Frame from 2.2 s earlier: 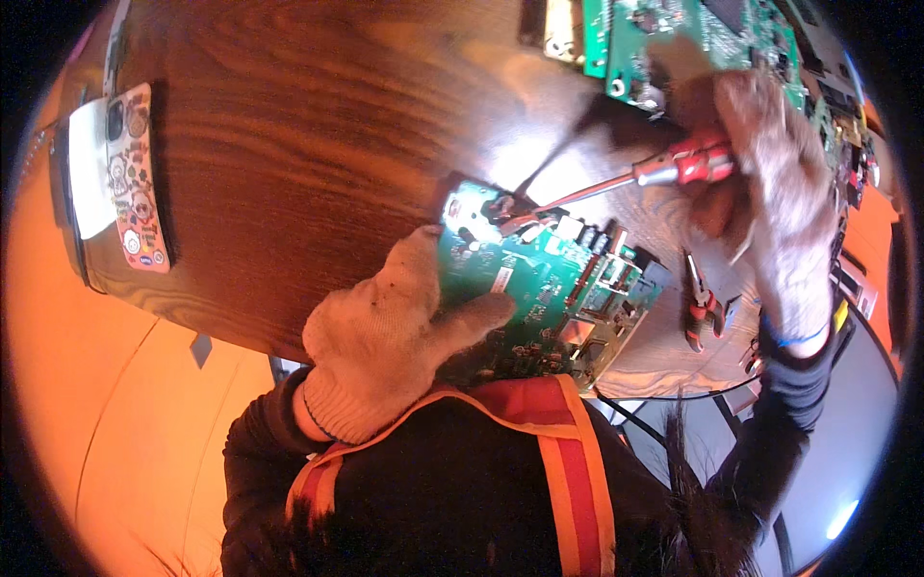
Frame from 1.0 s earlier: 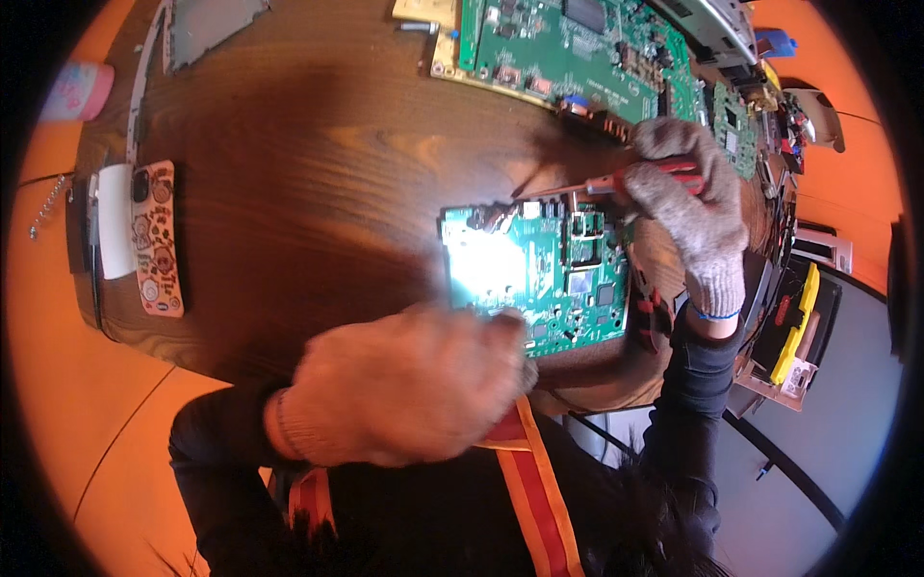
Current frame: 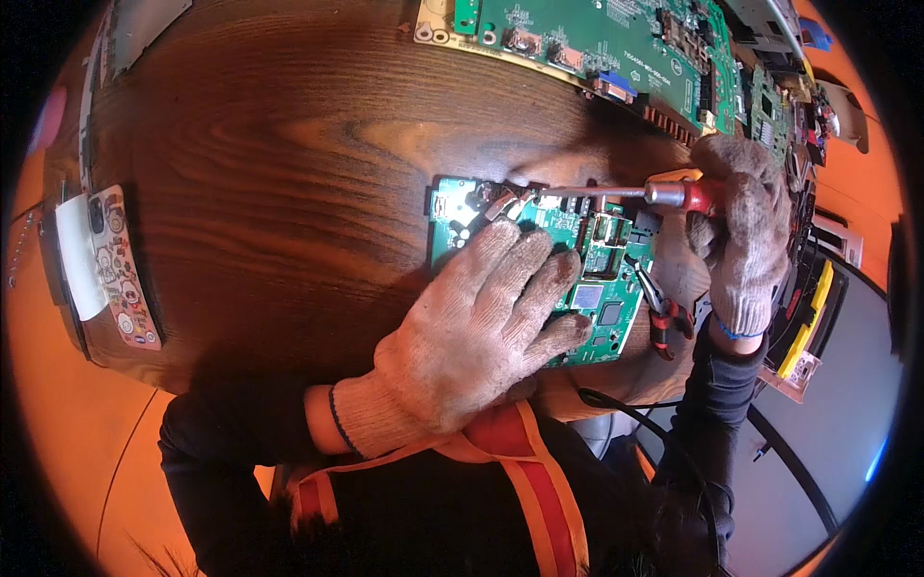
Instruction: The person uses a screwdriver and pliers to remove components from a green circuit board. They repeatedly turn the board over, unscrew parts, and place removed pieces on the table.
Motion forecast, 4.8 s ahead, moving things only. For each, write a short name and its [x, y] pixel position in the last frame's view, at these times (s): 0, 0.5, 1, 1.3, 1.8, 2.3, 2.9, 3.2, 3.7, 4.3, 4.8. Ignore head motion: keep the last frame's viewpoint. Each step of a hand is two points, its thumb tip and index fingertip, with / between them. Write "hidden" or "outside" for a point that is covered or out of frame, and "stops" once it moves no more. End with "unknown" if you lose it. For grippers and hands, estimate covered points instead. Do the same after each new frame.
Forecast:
green circuit board with coaxial connector: [546, 267] [546, 266] [519, 298] [506, 299] [502, 275] [517, 313] [517, 324] [519, 321] [498, 315] [505, 310] [505, 320]
red-handled flathead screwdriver: [657, 192] [641, 167] [621, 205] [605, 215] [574, 280] [637, 212] [596, 228] [595, 258] [640, 315] outside [661, 282]
left hand: [536, 343]/[564, 320] [545, 347]/[565, 328] [503, 388]/[527, 372] [505, 380]/[531, 360] [499, 362]/[537, 334] [485, 408]/[527, 382] [468, 407]/[512, 388] [478, 408]/[516, 389] [478, 415]/[524, 384] [469, 387]/[510, 365] [455, 415]/[495, 404]
right hand: [724, 181]/[711, 142] [699, 197]/[665, 127] [641, 229]/[643, 183] [624, 241]/[626, 189] [633, 375]/[561, 322] [664, 219]/[645, 176] [637, 224]/[647, 195] [594, 300]/[607, 282] [655, 348]/[635, 297] [534, 445]/[510, 405] [630, 323]/[607, 281]

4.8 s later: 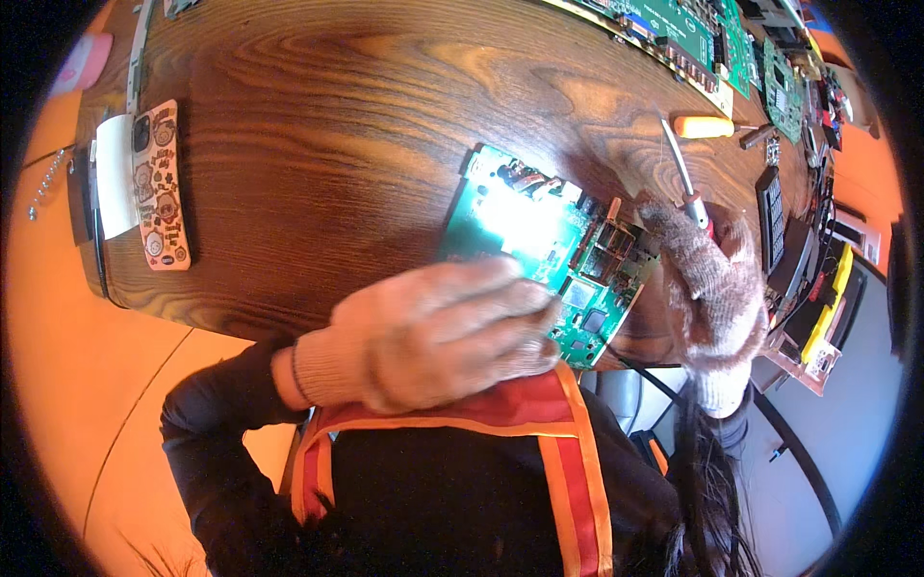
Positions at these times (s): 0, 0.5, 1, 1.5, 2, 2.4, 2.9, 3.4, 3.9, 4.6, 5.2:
green circuit board with coaxial connector: [546, 252] [538, 289] [557, 290] [550, 279] [554, 286] [510, 222] [484, 175] [513, 149] [620, 130] [556, 103] outside
red-handled flathead screwdriver: [694, 206] [686, 221] [721, 219] [641, 244] [649, 228] [765, 142] [644, 155] [666, 161] [741, 186] [779, 164] [769, 181]
small metal port connector: [570, 192] [566, 217] [579, 191] hidden hidden hidden [577, 97] [640, 111] hidden hidden hidden
left hand: [493, 353]/[535, 341] [473, 289]/[465, 203] [537, 267]/[540, 256] [505, 209]/[520, 200] [508, 265]/[546, 231] [501, 76]/[501, 101] outside/[474, 44] [432, 111]/[469, 55] [550, 190]/[540, 11] [552, 29]/outside [598, 2]/outside
right hand: [668, 254]/[646, 199] [644, 248]/[635, 209] [688, 262]/[739, 205] [654, 284]/[655, 227] [684, 273]/[668, 205] [770, 202]/[755, 103] [588, 168]/[606, 159] [602, 163]/[621, 160] [712, 188]/[720, 143] [762, 214]/[799, 151] [760, 226]/[784, 164]

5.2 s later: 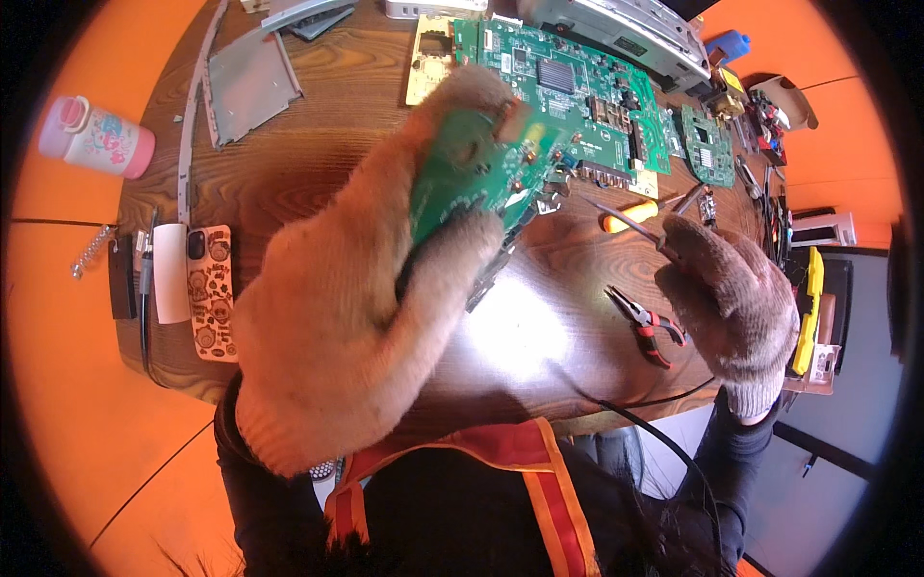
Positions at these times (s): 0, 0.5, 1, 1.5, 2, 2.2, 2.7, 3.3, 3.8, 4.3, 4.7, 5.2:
green circuit board with coaxial connector: [484, 180] [521, 279] [544, 266] [509, 284] [518, 289] [458, 238] [384, 243] [394, 259] [407, 279] [413, 294] [404, 292] [401, 307]
red-handled flathead screwdriver: [664, 247] [656, 266] [667, 296] [644, 282] [679, 245] [646, 216] [519, 192] [524, 342] [607, 304] [592, 331] [574, 316] [558, 290]
small metal port connector: hidden hidden hidden hidden hidden hidden hidden [469, 194] [488, 217] [493, 265] [490, 295] [478, 284]
left hand: [479, 220]/[443, 106] [486, 332]/[491, 185] [498, 333]/[502, 214] [477, 330]/[458, 215] [485, 324]/[486, 201] [446, 259]/[412, 173] [314, 189]/[315, 163] [309, 193]/[329, 166] [342, 180]/[363, 181] [360, 193]/[379, 191] [352, 211]/[365, 211] [372, 233]/[377, 208]
right hand: [668, 282]/[671, 229] [663, 310]/[677, 247] [681, 345]/[688, 282] [665, 326]/[669, 265] [679, 286]/[669, 226] [641, 211]/[640, 158] [513, 233]/[518, 175] [538, 334]/[516, 321] [602, 331]/[595, 296] [600, 355]/[582, 329] [591, 327]/[584, 320] [562, 301]/[565, 306]

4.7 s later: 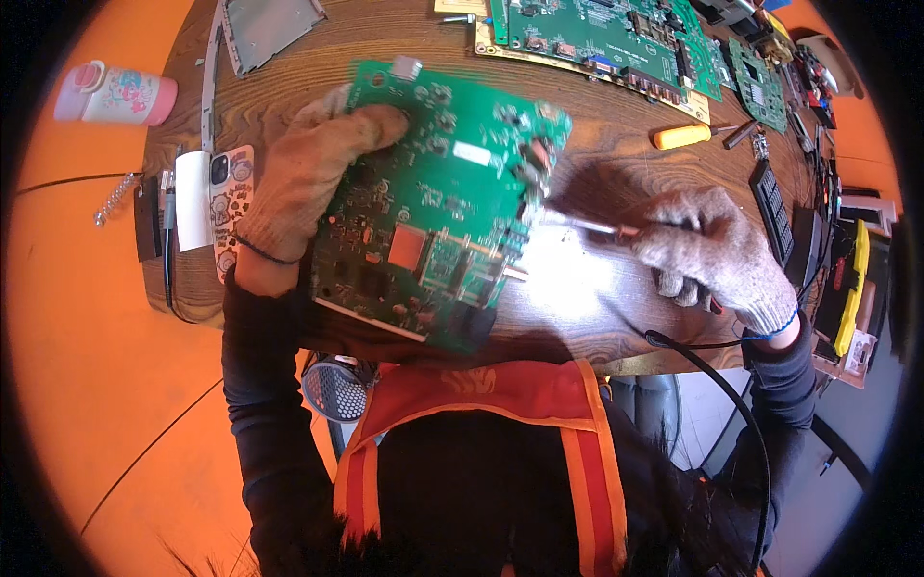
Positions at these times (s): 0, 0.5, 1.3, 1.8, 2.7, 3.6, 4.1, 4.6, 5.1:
green circuit board with coaxial connector: [436, 202] [434, 222] [481, 209] [511, 306] [503, 319] [536, 345] [498, 271] [527, 257] [480, 198]
red-handled flathead screwdriver: [624, 232] [605, 206] [616, 133] [596, 182] [544, 263] [654, 251] [541, 222] [653, 234] [701, 193]
small metal port connector: [531, 206] [517, 198] [531, 129] [546, 248] hidden [561, 279] hidden hidden hidden
left hand: [379, 116]/[394, 118] [403, 142]/[408, 119] [356, 178]/[391, 156] [464, 329]/[480, 277] [462, 298]/[466, 297] [512, 349]/[502, 339] [468, 224]/[483, 228] [468, 237]/[480, 248] [402, 208]/[398, 198]
right hand: [642, 244]/[634, 241] [610, 217]/[613, 226] [614, 148]/[617, 143] [609, 197]/[595, 171] [552, 287]/[544, 259] [680, 297]/[681, 272] [563, 308]/[549, 273] [658, 269]/[640, 237] [709, 218]/[675, 191]

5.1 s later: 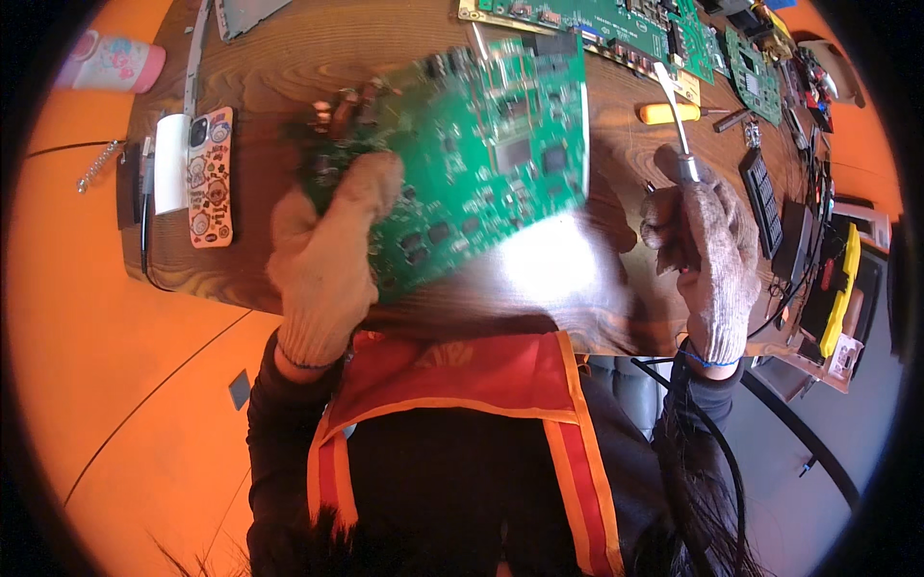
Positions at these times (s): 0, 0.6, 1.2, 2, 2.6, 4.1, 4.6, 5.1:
green circuit board with coaxial connector: [455, 159] [339, 54] [509, 227] [516, 252] [532, 283] [522, 246] [525, 255] [532, 279]
red-handled flathead screwdriver: [689, 167] [659, 181] [719, 177] [663, 158] [647, 149] [594, 131] [576, 133] [546, 160]
left hand: [374, 166]/[372, 158] [316, 136]/[299, 83] [441, 199]/[453, 207] [463, 254]/[472, 246] [467, 310]/[475, 280] [480, 246]/[493, 251] [488, 258]/[493, 263] [496, 273]/[492, 279]
right hand: [696, 191]/[661, 165] [658, 207]/[649, 165] [709, 203]/[730, 151] [695, 187]/[672, 127] [676, 161]/[647, 132] [643, 156]/[581, 100] [611, 133]/[573, 103] [611, 128]/[587, 141]

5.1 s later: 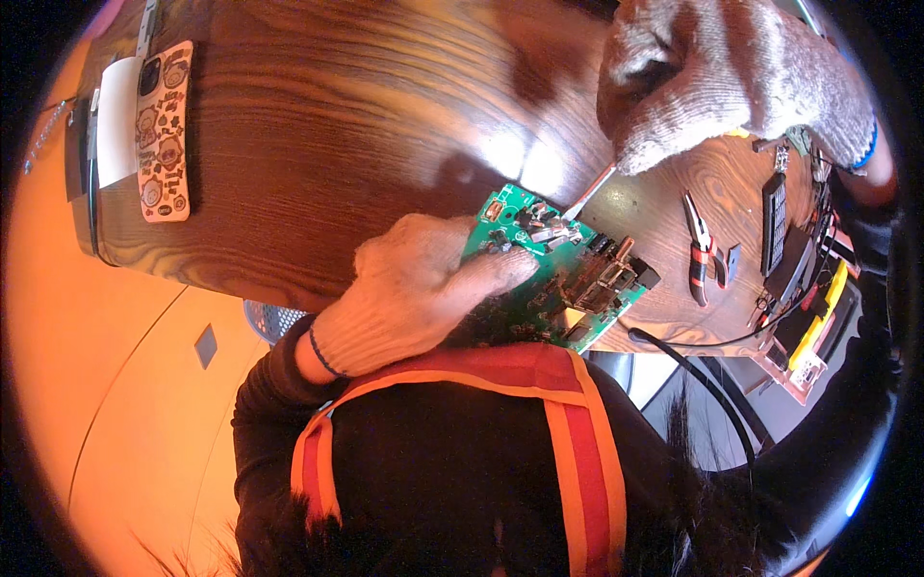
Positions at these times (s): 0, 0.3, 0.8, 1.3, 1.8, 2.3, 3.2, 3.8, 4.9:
green circuit board with coaxial connector: [552, 274] [551, 277] [547, 283] [542, 285] [533, 270] [533, 263] [578, 287] [575, 282] [554, 272]
red-handled flathead screwdriver: [618, 164] [626, 173] [629, 158] [638, 189] [610, 264] [642, 240] [702, 241] [620, 208] [681, 235]
left hand: [514, 264]/[503, 265] [526, 254]/[518, 247] [516, 258]/[518, 244] [509, 259]/[508, 245] [503, 254]/[500, 252] [501, 234]/[494, 244] [542, 305]/[533, 275] [543, 285]/[540, 263] [518, 268]/[517, 260]
right hand: [705, 157]/[671, 159] [712, 166]/[685, 154] [662, 181]/[644, 160] [617, 204]/[617, 179] [621, 302]/[606, 295] [645, 258]/[643, 203] [755, 235]/[700, 173] [684, 169]/[646, 133] [675, 266]/[634, 206]

